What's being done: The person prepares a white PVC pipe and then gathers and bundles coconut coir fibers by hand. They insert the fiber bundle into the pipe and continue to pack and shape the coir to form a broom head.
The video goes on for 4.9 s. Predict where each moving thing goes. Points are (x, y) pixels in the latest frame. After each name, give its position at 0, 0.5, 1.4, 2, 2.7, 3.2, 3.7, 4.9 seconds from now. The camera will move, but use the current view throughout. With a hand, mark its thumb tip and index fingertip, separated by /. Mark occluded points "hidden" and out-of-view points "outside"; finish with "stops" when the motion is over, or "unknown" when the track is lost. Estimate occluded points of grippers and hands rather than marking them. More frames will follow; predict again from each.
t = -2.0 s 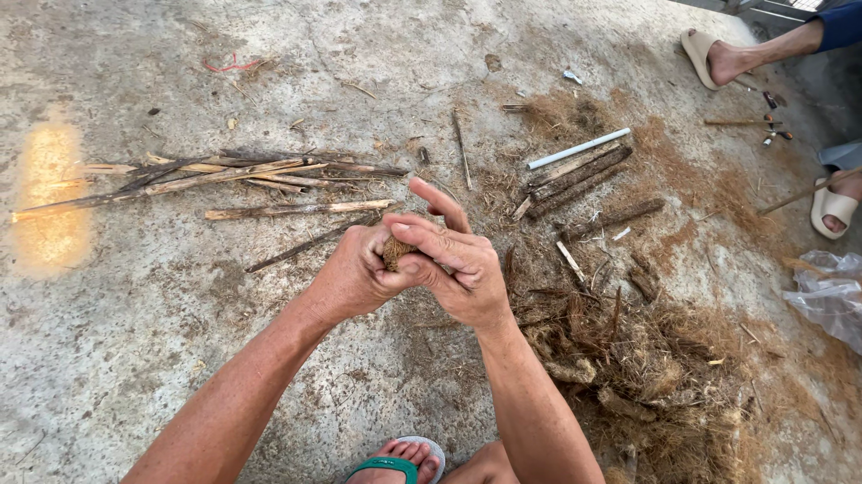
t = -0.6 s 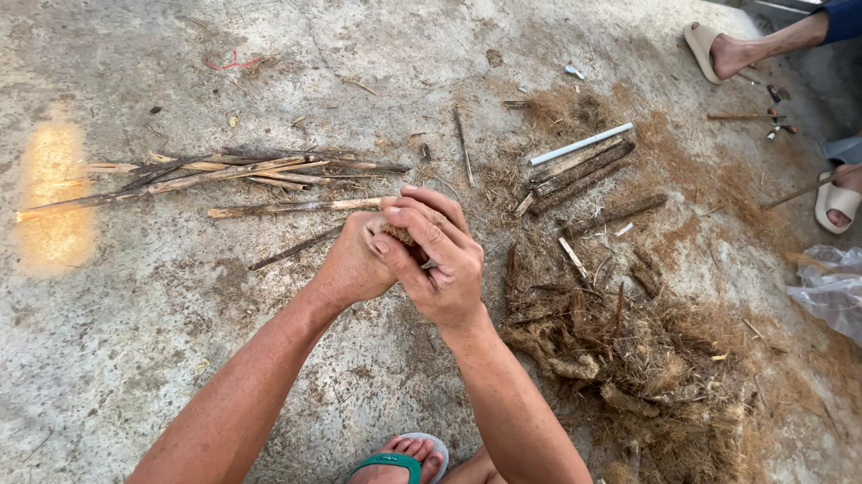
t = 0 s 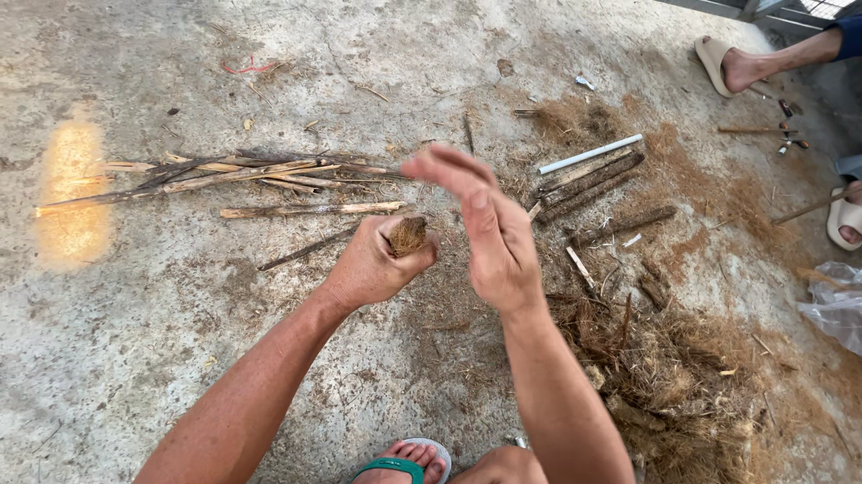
coconut coir fiber bundle: (407, 235) (405, 237) (401, 240) (395, 244) (408, 239) (409, 238) (405, 241) (388, 248)
left hand: (433, 252)/(427, 255) (448, 254)/(441, 202) (422, 261)/(417, 262) (424, 260)/(424, 257) (430, 256)/(430, 247) (433, 255)/(432, 244) (427, 256)/(424, 256) (409, 275)/(408, 274)
right hand: (485, 200)/(432, 180) (295, 236)/(290, 142) (432, 230)/(422, 219) (418, 245)/(410, 229) (396, 256)/(407, 221) (395, 255)/(409, 218) (394, 267)/(412, 216) (415, 255)/(415, 233)

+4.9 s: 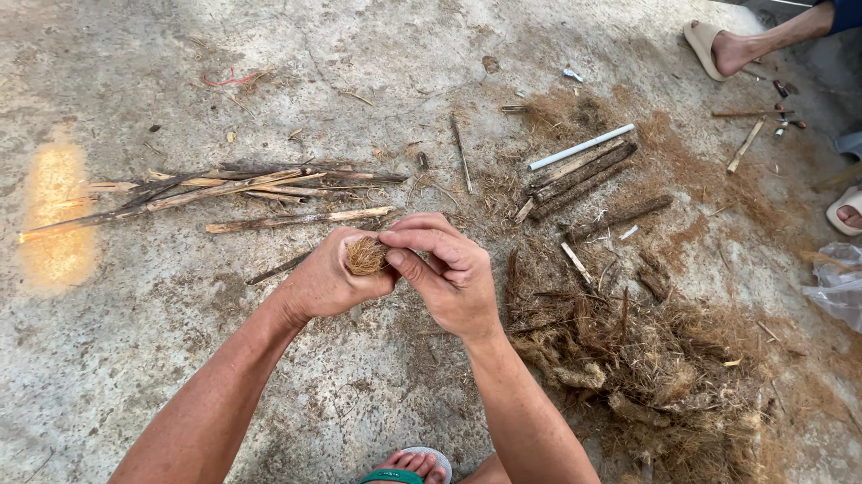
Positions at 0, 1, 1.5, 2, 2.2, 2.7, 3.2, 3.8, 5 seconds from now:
coconut coir fiber bundle: (365, 255) (340, 272) (336, 289) (350, 292) (344, 287) (351, 288) (378, 276) (379, 252) (394, 243)
left hand: (390, 282)/(389, 280) (366, 301)/(377, 293) (357, 319)/(368, 279) (392, 308)/(407, 257) (388, 301)/(406, 274) (402, 306)/(401, 307) (412, 290)/(405, 290) (418, 265)/(412, 264) (418, 251)/(414, 251)
right hand: (391, 262)/(389, 239) (394, 278)/(387, 272) (368, 306)/(376, 279) (403, 284)/(405, 268) (400, 294)/(400, 279) (382, 309)/(381, 296) (367, 303)/(374, 246) (372, 271)/(379, 216) (364, 258)/(375, 214)

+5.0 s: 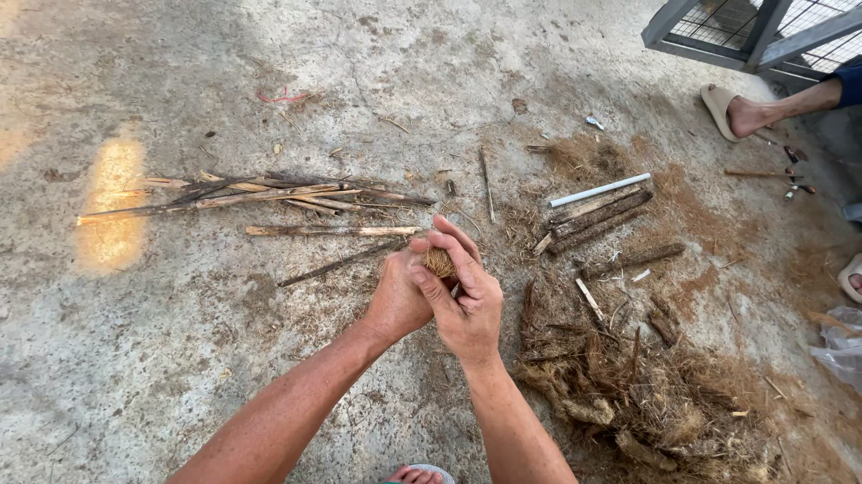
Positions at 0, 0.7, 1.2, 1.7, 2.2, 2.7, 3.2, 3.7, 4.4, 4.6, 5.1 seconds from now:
coconut coir fiber bundle: (438, 262) (430, 263) (469, 286) (476, 293) (480, 294) (485, 294) (481, 285) (479, 288) (479, 296) (476, 291) hidden
left hand: (455, 272)/(451, 272) (452, 265)/(455, 256) (502, 296)/(500, 288) (501, 309)/(509, 290) (507, 301)/(509, 296) (505, 311)/(511, 294) (486, 296)/(494, 280) (493, 301)/(497, 265) (478, 298)/(486, 264) (483, 301)/(485, 267) (484, 307)/(494, 286)
right hand: (415, 274)/(428, 234) (437, 253)/(428, 216) (480, 307)/(464, 284) (502, 300)/(476, 296) (502, 301)/(475, 296) (493, 309)/(481, 285) (474, 292)/(474, 272) (466, 308)/(471, 264) (469, 291)/(471, 273) (483, 304)/(474, 281) (493, 307)/(475, 298)

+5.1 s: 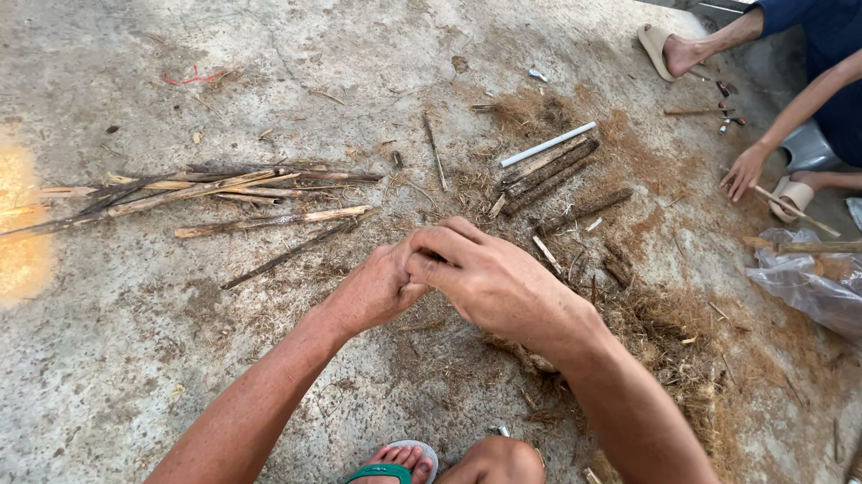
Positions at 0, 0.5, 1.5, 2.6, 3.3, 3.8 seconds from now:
coconut coir fiber bundle: hidden hidden (423, 272) (409, 253) (385, 268) (373, 270)
left hand: (430, 278)/(438, 255) (443, 285)/(440, 276) (428, 264)/(422, 259) (392, 293)/(380, 198) (397, 278)/(390, 229) (378, 281)/(371, 231)
right hand: (434, 276)/(414, 269) (436, 292)/(422, 280) (397, 261)/(409, 239) (389, 264)/(397, 236) (375, 277)/(423, 233) (364, 282)/(423, 238)

